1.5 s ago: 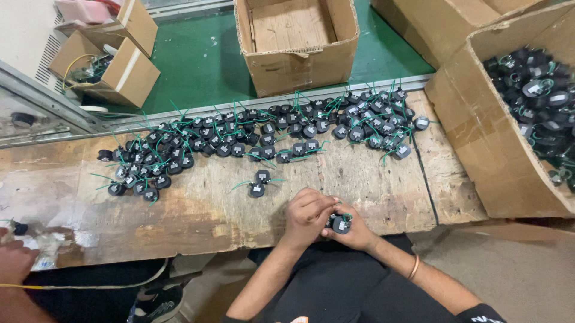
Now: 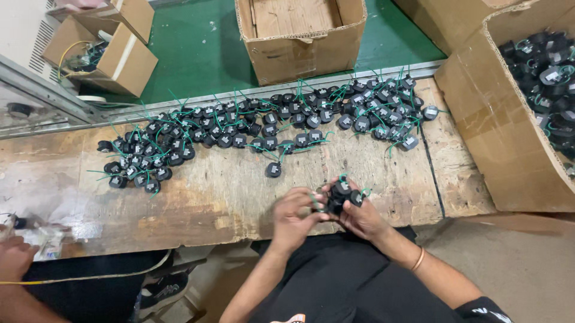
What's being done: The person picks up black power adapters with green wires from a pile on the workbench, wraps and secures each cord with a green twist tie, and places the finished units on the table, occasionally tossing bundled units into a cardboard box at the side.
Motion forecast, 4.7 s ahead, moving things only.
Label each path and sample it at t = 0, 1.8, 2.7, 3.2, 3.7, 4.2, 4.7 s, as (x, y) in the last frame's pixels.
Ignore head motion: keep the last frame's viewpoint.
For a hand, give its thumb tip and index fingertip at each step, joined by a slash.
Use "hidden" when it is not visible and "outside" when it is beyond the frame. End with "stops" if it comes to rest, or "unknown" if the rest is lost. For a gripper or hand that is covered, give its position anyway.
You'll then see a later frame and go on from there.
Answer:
black adapter with green wire: (273, 170) (266, 188) (332, 214) (322, 217) (330, 215) (337, 206) hidden
black adapter with green wire: (270, 143) (270, 143) (270, 143) (270, 143) (270, 143) (262, 157) (339, 207)
left hand: (321, 215)/(315, 200) (278, 181)/(270, 170) (334, 201)/(334, 196) (327, 212)/(315, 205) (312, 198)/(304, 192) (265, 162)/(266, 154) (320, 199)/(324, 190)
right hand: (348, 204)/(337, 184) (560, 27)/(570, 1) (324, 225)/(323, 214) (324, 226)/(322, 212) (328, 223)/(327, 209) (332, 214)/(329, 192) (332, 218)/(329, 202)

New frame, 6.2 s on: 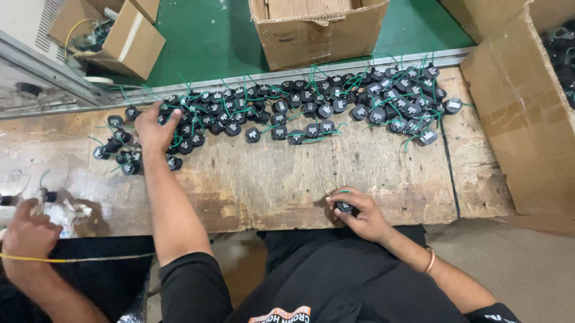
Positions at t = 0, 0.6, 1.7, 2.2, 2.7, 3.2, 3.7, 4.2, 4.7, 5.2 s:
black adapter with green wire: (344, 207) (338, 220) (339, 219) (339, 220) (338, 220) (343, 219) (352, 217) hidden hidden hidden
heap of black adapters with green wires: (157, 139) (255, 155) (306, 163) (306, 163) (297, 162) stops
black adapter with green wire: hidden hidden hidden hidden hidden (245, 187) (254, 188) (341, 218) (346, 216) (360, 211)
left hand: (188, 101)/(160, 86) (280, 141)/(264, 120) (122, 106)/(79, 106) (212, 107)/(196, 81) (278, 127)/(271, 99) (220, 174)/(216, 163) (254, 191)/(253, 182) (324, 214)/(333, 205) (339, 222)/(336, 218) (312, 208)/(307, 203)
right hand: (337, 211)/(330, 201) (333, 223)/(325, 220) (335, 224)/(327, 220) (335, 224)/(327, 221) (332, 224)/(326, 221) (337, 224)/(330, 221) (344, 224)/(336, 222) (335, 231)/(333, 202) (338, 228)/(339, 211) (346, 223)/(350, 208)

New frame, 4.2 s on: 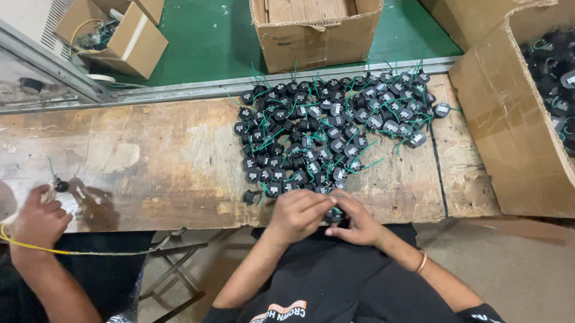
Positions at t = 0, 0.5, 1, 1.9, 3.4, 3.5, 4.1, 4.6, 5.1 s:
black adapter with green wire: (334, 215) (339, 214) (353, 210) (358, 215) (367, 207) (369, 201) (369, 200) (368, 206) (368, 207)
black adapter with green wire: (251, 196) (251, 196) (251, 196) (226, 207) (351, 202) (354, 194) (356, 192) (356, 195) (357, 198)
black adapter with green wire: hidden (253, 175) (253, 175) (253, 175) (253, 175) (252, 175) (237, 193) (340, 208) (339, 215)
left hand: (318, 211)/(327, 202) (333, 219)/(330, 214) (307, 205)/(302, 200) (231, 204)/(225, 193) (248, 189)/(248, 178) (249, 189)/(255, 176) (230, 193)/(229, 185) (332, 210)/(334, 203) (320, 215)/(311, 210)
right hand: (329, 229)/(327, 200) (332, 227)/(333, 209) (339, 221)/(344, 207) (336, 224)/(348, 212) (353, 215)/(341, 198) (359, 205)/(345, 190) (359, 206)/(347, 187) (349, 212)/(344, 190) (351, 214)/(346, 197)

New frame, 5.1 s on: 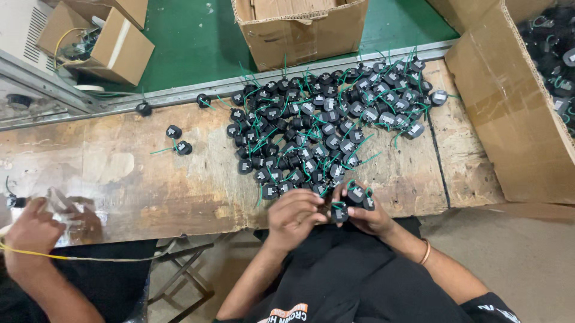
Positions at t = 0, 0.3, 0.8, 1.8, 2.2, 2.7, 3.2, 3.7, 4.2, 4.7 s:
black adapter with green wire: (368, 203) (372, 192) (371, 194) (366, 199) (357, 210) (397, 211) outside hidden hidden hidden
black adapter with green wire: (356, 194) (362, 181) (359, 184) (359, 184) (352, 195) (388, 197) outside hidden hidden hidden
black adapter with green wire: (339, 213) (347, 192) (345, 197) hidden hidden hidden hidden hidden hidden hidden
black adapter with green wire: (261, 176) (261, 176) (259, 180) (340, 201) (331, 202) (372, 221) hidden hidden hidden hidden
black adapter with green wire: (270, 191) (270, 191) (270, 191) (270, 191) (270, 191) (270, 191) (269, 197) (264, 191) (331, 205) (329, 216)
left hand: (320, 214)/(309, 210) (253, 193)/(253, 176) (254, 187)/(252, 175) (324, 198)/(333, 191) (328, 199)/(324, 197) (258, 191)/(248, 182) (278, 192)/(271, 182) (264, 191)/(260, 188) (324, 193)/(332, 186) (328, 206)/(316, 206)
right hand: (351, 210)/(345, 193) (362, 193)/(349, 176) (358, 200)/(348, 182) (346, 205)/(351, 180) (331, 212)/(342, 190) (385, 222)/(377, 189) outside (557, 91)/(565, 70) (321, 215)/(315, 200) (325, 222)/(321, 202)

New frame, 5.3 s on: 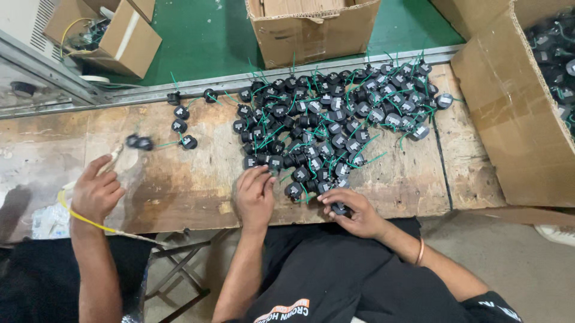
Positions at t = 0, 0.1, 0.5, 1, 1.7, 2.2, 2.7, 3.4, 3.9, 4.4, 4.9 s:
black adapter with green wire: (273, 172) (265, 179) (340, 212) (334, 214) (345, 202) hidden hidden hidden hidden hidden hidden
black adapter with green wire: hidden hidden hidden (275, 162) (262, 176) (331, 213) (327, 219) (343, 204) (358, 209) (351, 220) (350, 218)
black adapter with green wire: (294, 190) (294, 190) (294, 190) (294, 190) (294, 190) (294, 190) (294, 190) (285, 189) (279, 188) (335, 216) (335, 213)
left hand: (271, 178)/(268, 174) (261, 175)/(259, 171) (327, 201)/(335, 201) (333, 207)/(322, 207) (262, 174)/(260, 166) (324, 201)/(334, 196) (326, 213)/(315, 208) (303, 195)/(297, 189) (283, 194)/(280, 181) (328, 210)/(326, 204) (330, 216)/(325, 210)
right hand: (331, 213)/(325, 202) (330, 213)/(326, 201) (332, 224)/(330, 195) (327, 225)/(326, 207) (329, 212)/(325, 200) (326, 225)/(323, 197) (326, 232)/(323, 211) (334, 220)/(335, 202) (335, 218)/(338, 209) (332, 228)/(331, 200) (328, 228)/(329, 212)

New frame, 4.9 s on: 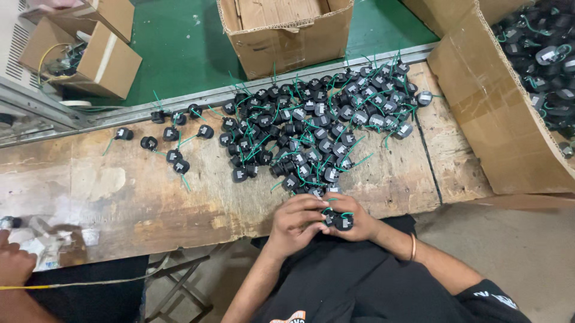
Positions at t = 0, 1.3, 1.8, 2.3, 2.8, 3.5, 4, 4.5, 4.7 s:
black adapter with green wire: (344, 222) (360, 201) (356, 208) (357, 209) (547, 116) hidden hidden hidden hidden
black adapter with green wire: (329, 218) (348, 190) (343, 195) (345, 196) (536, 113) hidden hidden hidden hidden
black adapter with green wire: (290, 183) (294, 196) (327, 207) (330, 209) (525, 119) hidden hidden hidden hidden
black adapter with green wire: hidden hidden hidden hidden (298, 195) (280, 200) (336, 210) (325, 211) (327, 217)
left hand: (324, 221)/(318, 216) (271, 200)/(272, 195) (319, 212)/(314, 205) (319, 208)/(309, 199) (304, 209)/(294, 191) (281, 200)/(279, 194) (328, 206)/(331, 200) (323, 209)/(319, 205) (317, 211)/(310, 208)
right hand: (323, 233)/(323, 217) (347, 211)/(336, 189) (333, 215)/(333, 197) (334, 218)/(335, 196) (502, 131)/(513, 106) (489, 92)/(501, 61) (330, 223)/(326, 201) (324, 219)/(320, 203) (325, 223)/(318, 208)

